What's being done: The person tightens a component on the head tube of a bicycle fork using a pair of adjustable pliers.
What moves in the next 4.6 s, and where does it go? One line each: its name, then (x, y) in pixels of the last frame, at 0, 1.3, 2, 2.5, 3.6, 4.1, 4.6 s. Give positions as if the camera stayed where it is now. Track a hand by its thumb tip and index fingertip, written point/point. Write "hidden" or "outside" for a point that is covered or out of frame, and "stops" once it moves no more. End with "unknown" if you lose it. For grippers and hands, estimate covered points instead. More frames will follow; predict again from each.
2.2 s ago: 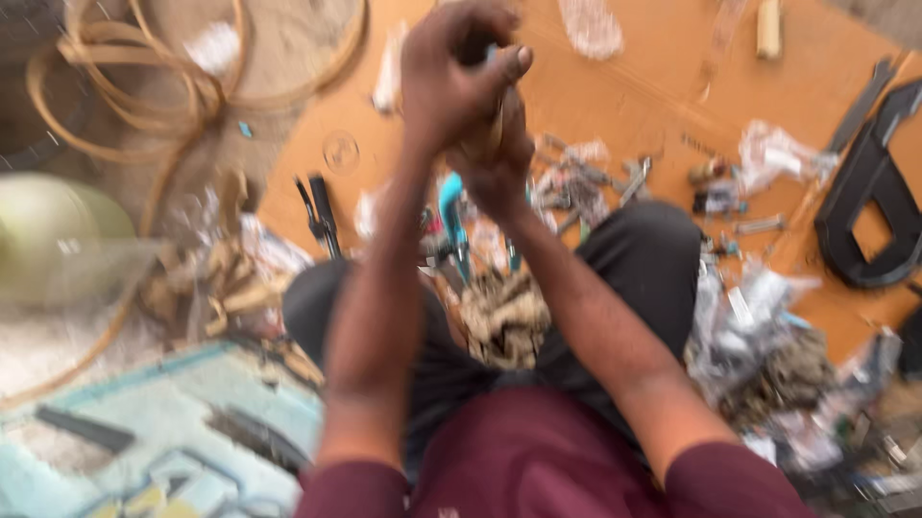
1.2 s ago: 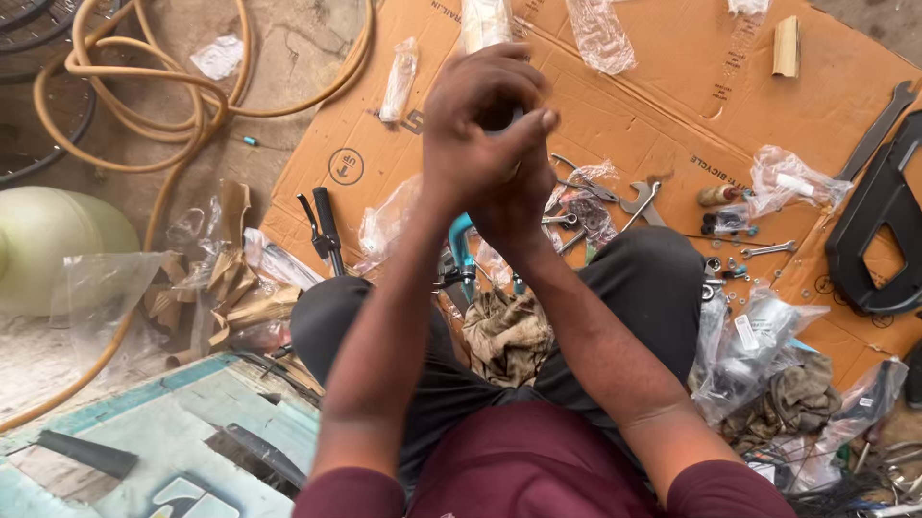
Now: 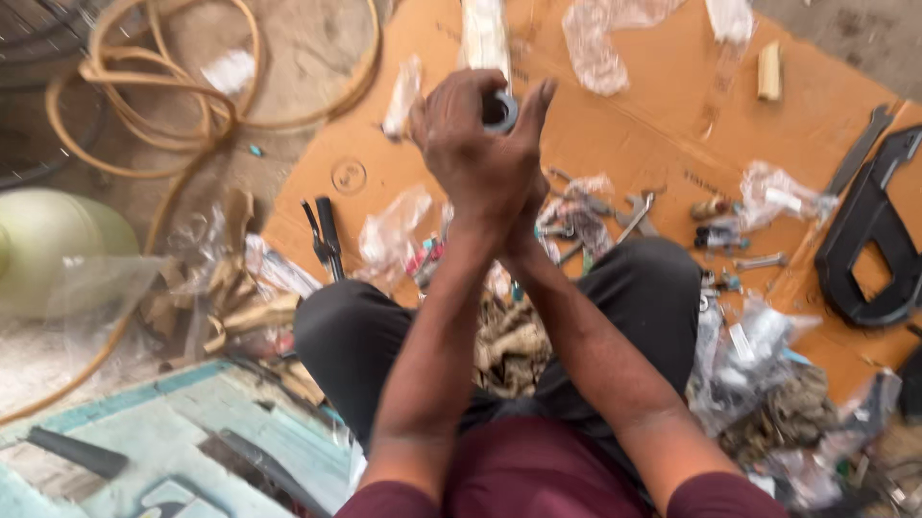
teal bicycle fork: hidden (463, 211) (463, 211) (463, 211) (463, 211) (463, 211) (485, 222)
paper-wrapped teal bicycle frame: (486, 43) (490, 68) (456, 64) (462, 60) (484, 80) (524, 111) (493, 97)
left hand: (542, 83)/(500, 84) (552, 158)/(518, 85) (549, 125)/(507, 62) (578, 127)/(523, 57) (593, 118)/(542, 52) (580, 165)/(508, 101) (521, 179)/(502, 159)
right hand: (472, 151)/(500, 122) (490, 215)/(517, 149) (538, 84)/(556, 61) (557, 83)/(578, 58) (589, 83)/(597, 64) (587, 99)/(596, 83) unknown

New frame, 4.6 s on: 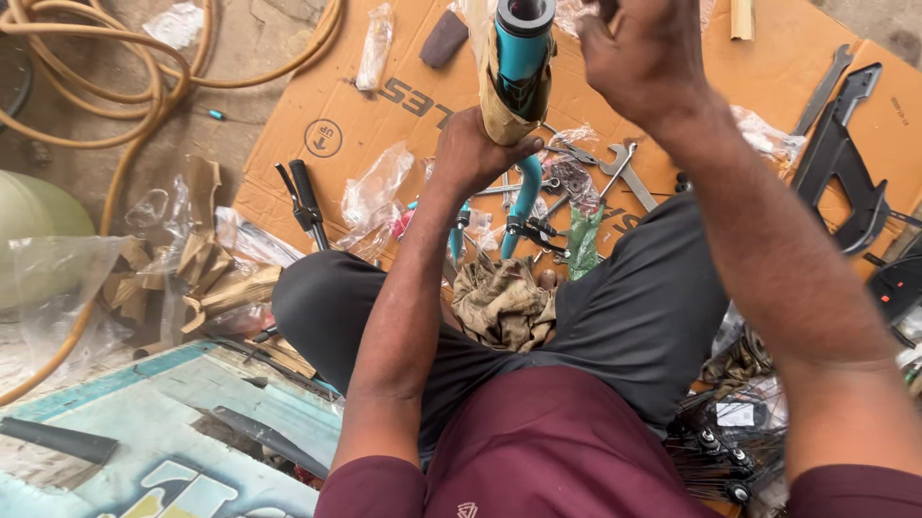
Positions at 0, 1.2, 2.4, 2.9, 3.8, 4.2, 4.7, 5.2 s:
teal bicycle fork: (511, 187) (491, 143) (512, 159) (512, 177) (531, 195) (535, 194) (511, 228) (523, 195)
paper-wrapped teal bicycle frame: (507, 65) (467, 24) hidden hidden (471, 108) (480, 104) (522, 122) (518, 125)
left hand: (539, 144)/(516, 128) (519, 40)/(485, 47) unknown

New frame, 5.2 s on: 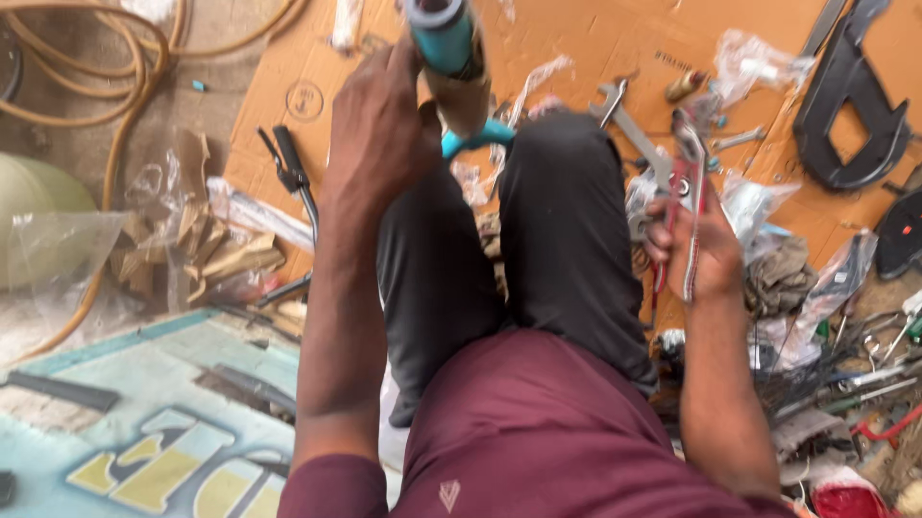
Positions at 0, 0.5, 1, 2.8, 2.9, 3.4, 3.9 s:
red-handled adjustable pliers: (683, 201) (560, 118) (536, 132) outside outside outside (542, 10)
teal bicycle fork: (475, 140) (475, 140) (475, 140) (475, 140) (475, 140) (475, 140) (484, 204)
paper-wrapped teal bicycle frame: (454, 65) (447, 57) (447, 57) (401, 3) (401, 7) outside (446, 15)
black headset nut: (435, 6) (435, 6) (435, 6) (428, 19) (427, 22) (437, 16) (442, 47)
left hand: (440, 115)/(420, 55) (536, 156)/(537, 126) (514, 160)/(512, 160) (482, 61)/outside (487, 68)/(408, 1) (476, 69)/(405, 11) (509, 161)/(489, 150)
right hand: (682, 219)/(683, 163) (557, 192)/(551, 147) (543, 207)/(537, 163) outside outside outside (643, 8)/outside

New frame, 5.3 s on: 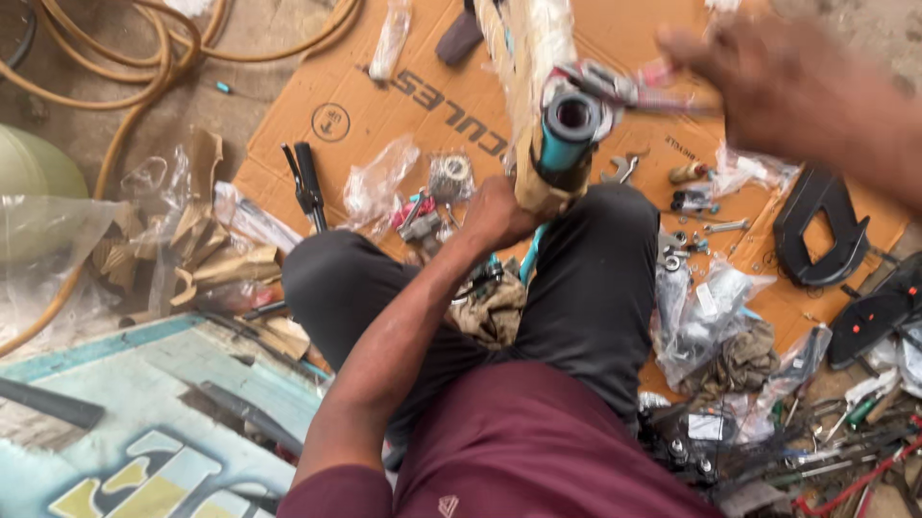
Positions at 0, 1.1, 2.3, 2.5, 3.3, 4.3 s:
red-handled adjustable pliers: (634, 92) (622, 89) (630, 103) (621, 102) (628, 136) (635, 125)
black headset nut: (572, 114) (553, 126) (556, 131) (554, 129) (554, 128) (565, 122)
right hand: (737, 119)/(678, 63) (721, 91)/(659, 43) (720, 106)/(657, 60) (713, 86)/(653, 47) (698, 187)/(689, 111) (690, 168)/(667, 102)

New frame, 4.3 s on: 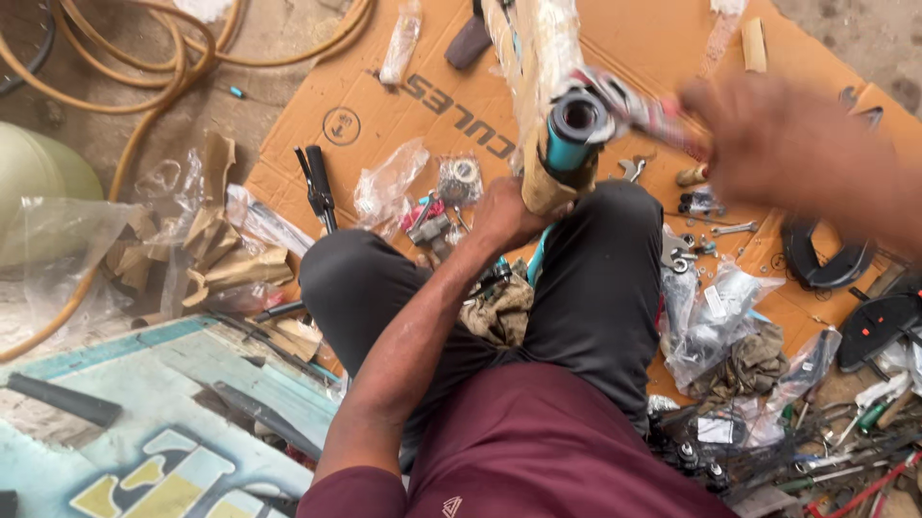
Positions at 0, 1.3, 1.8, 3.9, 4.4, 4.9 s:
red-handled adjustable pliers: (648, 118) (655, 112) (606, 268) outside outside outside
teal bicycle fork: (530, 256) (531, 255) (525, 249) (546, 207) (564, 197) (544, 162)
paper-wrapped teal bicycle frame: (547, 60) (552, 62) (543, 73) (561, 48) (571, 33) (566, 25)
black headset nut: (579, 115) (588, 110) (576, 112) outside outside outside
left hand: (568, 209)/(545, 187) (568, 207)/(544, 192) (561, 207)/(540, 187) (578, 171)/(583, 146) (593, 152)/(555, 135) (572, 150)/(535, 138)
right hand: (704, 161)/(681, 95) (720, 144)/(692, 83) (666, 233)/(633, 197) (736, 21)/(747, 6) unknown

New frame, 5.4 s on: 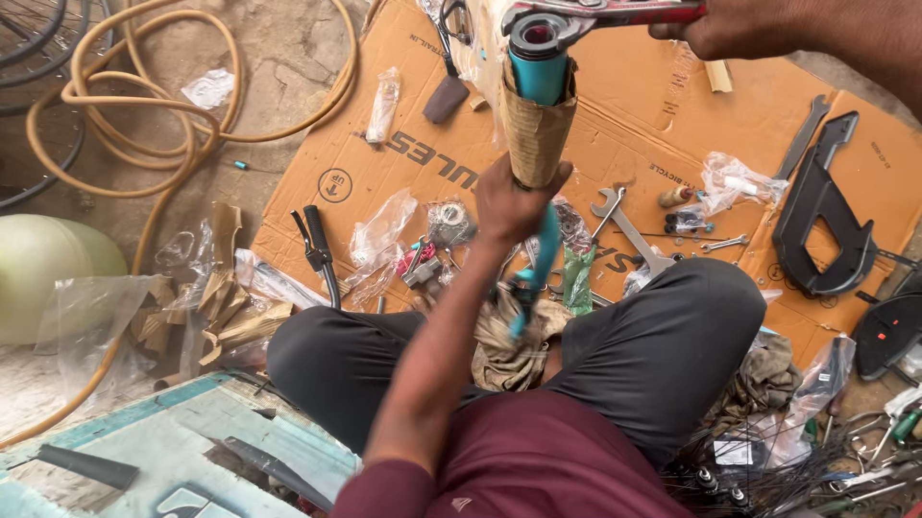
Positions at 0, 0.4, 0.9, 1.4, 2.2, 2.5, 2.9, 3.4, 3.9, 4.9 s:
red-handled adjustable pliers: (612, 13) (604, 31) (662, 82) (640, 168) (602, 159) (598, 152) (589, 149) (583, 134) (582, 252) (567, 161)
teal bicycle fork: (542, 245) (530, 240) (543, 286) (512, 268) (524, 287) (521, 290) (519, 292) (518, 295) (521, 304) (517, 292)
paper-wrapped teal bicycle frame: (521, 72) (520, 82) (508, 107) (450, 78) (501, 114) (501, 117) (502, 123) (501, 119) (505, 140) (496, 133)
black headset nut: (537, 35) (536, 53) (541, 149) (541, 149) (541, 149) (523, 164) (527, 169) (529, 161) (531, 190) (512, 194)
left hand: (569, 177)/(541, 167) (558, 226)/(525, 169) (570, 231)/(553, 205) (521, 212)/(508, 208) (537, 247)/(513, 239) (536, 249)/(510, 244) (538, 256)/(515, 246) (540, 262)/(514, 249) (539, 264)/(513, 228) (533, 276)/(518, 247)
right hand: (694, 48)/(675, 32) (680, 40)/(645, 18) (633, 84)/(618, 91) (615, 226)/(603, 193) (675, 205)/(638, 131) (673, 189)/(627, 119) (666, 162)/(614, 103) (652, 141)/(606, 95) (653, 245)/(630, 229) (620, 166)/(570, 125)

